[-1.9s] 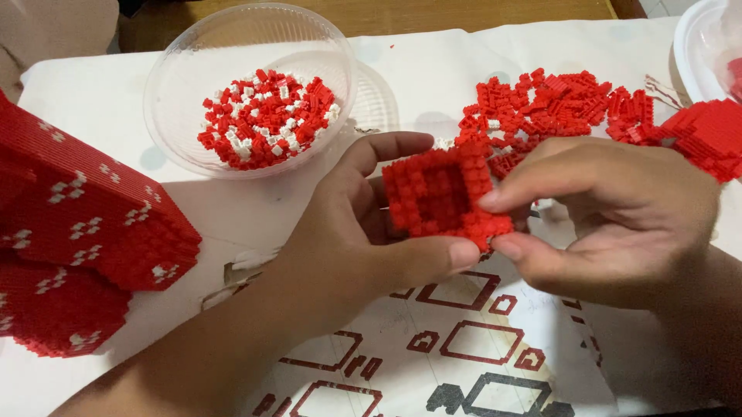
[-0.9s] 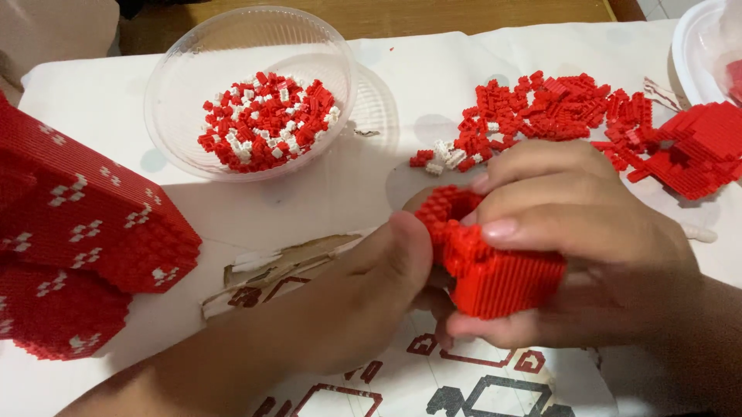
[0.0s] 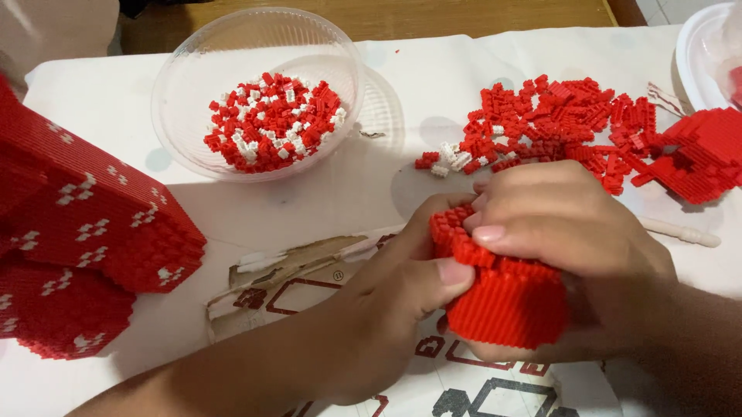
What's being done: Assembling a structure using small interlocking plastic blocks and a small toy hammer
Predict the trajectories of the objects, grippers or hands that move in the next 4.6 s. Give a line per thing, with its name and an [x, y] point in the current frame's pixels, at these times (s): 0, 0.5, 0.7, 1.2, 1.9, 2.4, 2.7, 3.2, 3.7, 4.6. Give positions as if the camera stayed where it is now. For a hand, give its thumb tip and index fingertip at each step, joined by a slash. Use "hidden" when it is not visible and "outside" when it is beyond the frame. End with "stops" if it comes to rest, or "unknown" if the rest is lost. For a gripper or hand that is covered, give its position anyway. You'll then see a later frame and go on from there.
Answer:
hollow red block assembly: [499, 281] [500, 285] [501, 286] [508, 286] [509, 293] [503, 239] [491, 240] [483, 251] [475, 262] [484, 279]
left hand: [455, 264]/[494, 220] [455, 264]/[497, 231] [454, 263]/[497, 233] [455, 274]/[502, 203] [455, 284]/[507, 222] [484, 273]/[481, 177] [446, 242]/[473, 178] [453, 255]/[482, 221] [449, 263]/[474, 230] [451, 277]/[516, 252]
right hand: [474, 344]/[487, 236] [465, 346]/[487, 240] [465, 349]/[486, 243] [469, 348]/[489, 238] [451, 326]/[487, 249] [473, 285]/[507, 187] [573, 223]/[547, 92] [491, 238]/[497, 205] [479, 251]/[469, 216] [474, 271]/[474, 243]

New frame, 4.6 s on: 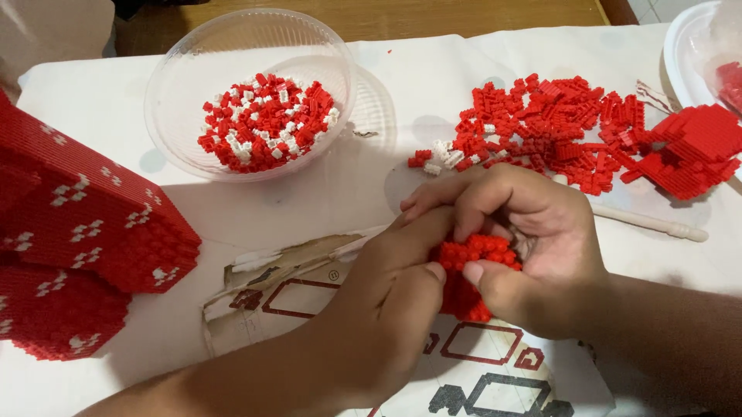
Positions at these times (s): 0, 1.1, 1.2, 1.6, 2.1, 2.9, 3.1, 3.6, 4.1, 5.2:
hollow red block assembly: [473, 273] [469, 271] [470, 271] [472, 270] [467, 269] [434, 268] [430, 268] [428, 268] [425, 269] [439, 299]
left hand: [441, 271]/[504, 246] [437, 259]/[494, 243] [436, 257]/[487, 244] [435, 257]/[460, 261] [442, 259]/[475, 218] [434, 260]/[429, 243] [425, 262]/[431, 242] [422, 259]/[446, 243] [426, 263]/[439, 247] [443, 237]/[443, 248]
right hand: [464, 266]/[464, 238] [462, 262]/[451, 235] [466, 261]/[452, 234] [461, 258]/[462, 242] [470, 248]/[469, 233] [461, 246]/[457, 240] [456, 250]/[455, 244] [461, 258]/[452, 247] [458, 263]/[444, 245] [473, 264]/[461, 222]

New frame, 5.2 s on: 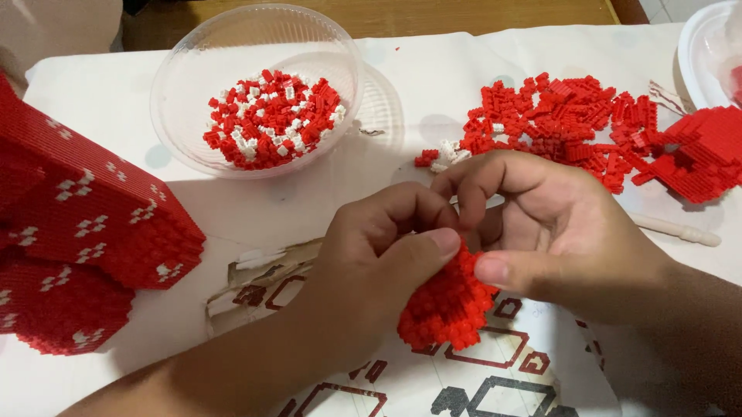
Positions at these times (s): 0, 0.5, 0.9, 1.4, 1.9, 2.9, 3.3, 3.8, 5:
hollow red block assembly: [445, 299] [437, 269] [427, 243] [433, 222] [470, 187] [475, 185] [420, 129] [430, 146] [437, 242]
left hand: [450, 235]/[450, 247] [428, 208]/[434, 220] [442, 198]/[423, 199] [406, 174]/[450, 178] [434, 208]/[431, 164] [432, 177]/[449, 119] [370, 119]/[395, 81] [388, 127]/[410, 85] [415, 155]/[412, 170]
right hand: [482, 264]/[469, 221] [514, 228]/[467, 194] [475, 252]/[476, 244] [483, 163]/[490, 199] [519, 203]/[516, 198] [548, 226]/[549, 182] [602, 330]/[593, 306] [604, 320]/[593, 301] [522, 206]/[412, 187]

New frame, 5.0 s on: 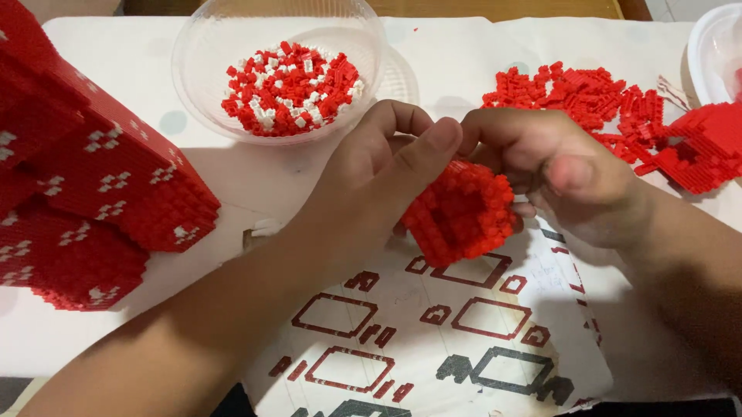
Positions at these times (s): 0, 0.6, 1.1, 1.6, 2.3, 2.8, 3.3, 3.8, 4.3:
hollow red block assembly: [458, 211] [472, 172] [473, 163] [473, 167] [474, 160] [475, 159] [456, 141] [426, 143] [399, 105]
left hand: [445, 125]/[434, 144] [412, 120]/[463, 130] [432, 126]/[464, 117] [351, 82]/[465, 123] [383, 75]/[469, 121] [456, 148]/[461, 121] [412, 104]/[467, 93] [370, 72]/[449, 106] [329, 60]/[408, 57]
right hand: [556, 166]/[432, 161] [506, 178]/[488, 161] [517, 158]/[484, 147] [518, 163]/[485, 148] [522, 158]/[489, 140] [517, 159]/[487, 144] [579, 146]/[494, 89] [532, 124]/[531, 129] [508, 109]/[494, 103]

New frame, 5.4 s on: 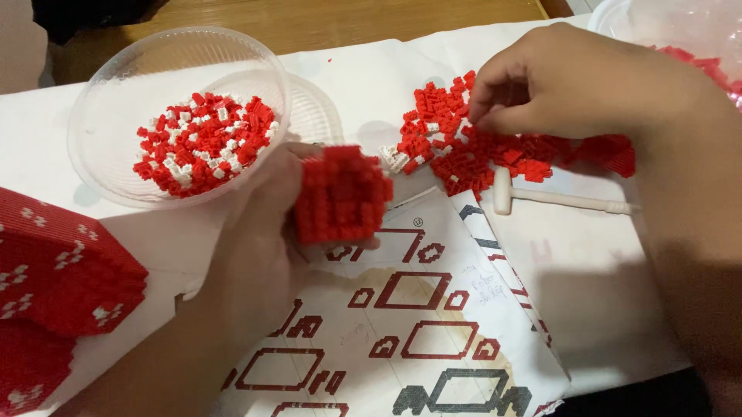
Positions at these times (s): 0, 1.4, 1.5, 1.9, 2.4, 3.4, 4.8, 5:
hollow red block assembly: [341, 195] [362, 210] [362, 210] [363, 214] [361, 239] [344, 164] stops
small clump of red blocks: hidden hidden hidden [467, 189] [446, 199] [382, 209] [374, 193] [373, 193]
left hand: [293, 156]/[345, 165] [298, 148]/[370, 184] [296, 148]/[370, 183] [317, 161]/[375, 184] [393, 240]/[395, 195] [354, 213]/[354, 205] [361, 218]/[348, 196] [370, 215]/[350, 193]
right hand: [496, 120]/[485, 130] [475, 176]/[467, 189] [476, 175]/[475, 177] [472, 198]/[484, 196] [464, 212]/[451, 198] [391, 211]/[387, 192] [383, 195]/[389, 177] [380, 193]/[389, 179]

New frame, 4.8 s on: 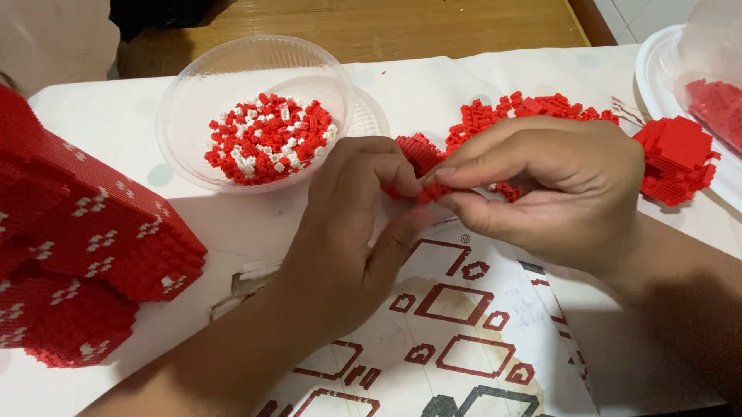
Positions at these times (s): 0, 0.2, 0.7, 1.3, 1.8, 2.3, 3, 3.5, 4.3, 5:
hollow red block assembly: [417, 160] [417, 160] [417, 160] [417, 160] [417, 160] [413, 165] [428, 156] [410, 149] [396, 208] [400, 202]
small clump of red blocks: [432, 191] [430, 191] [442, 169] hidden hidden hidden hidden hidden hidden hidden
tiny red block: hidden hidden [439, 230] [411, 180] [423, 203] [468, 147] [544, 55] [523, 105] [475, 145] [459, 185]
left hand: [422, 211]/[409, 191] [428, 210]/[409, 189] [433, 228]/[437, 217] [409, 185]/[400, 183] [422, 203]/[421, 195] [422, 225]/[404, 140] [417, 206]/[393, 112] [353, 156]/[363, 93] [337, 142]/[416, 166] [341, 135]/[413, 188]
right hand: [437, 195]/[446, 178] [434, 193]/[445, 180] [443, 164]/[454, 154] [492, 155]/[514, 170] [423, 215]/[421, 185] [459, 97]/[463, 116] [557, 49]/[548, 44] [536, 102]/[523, 95] [472, 144]/[484, 131] [454, 169]/[451, 151]

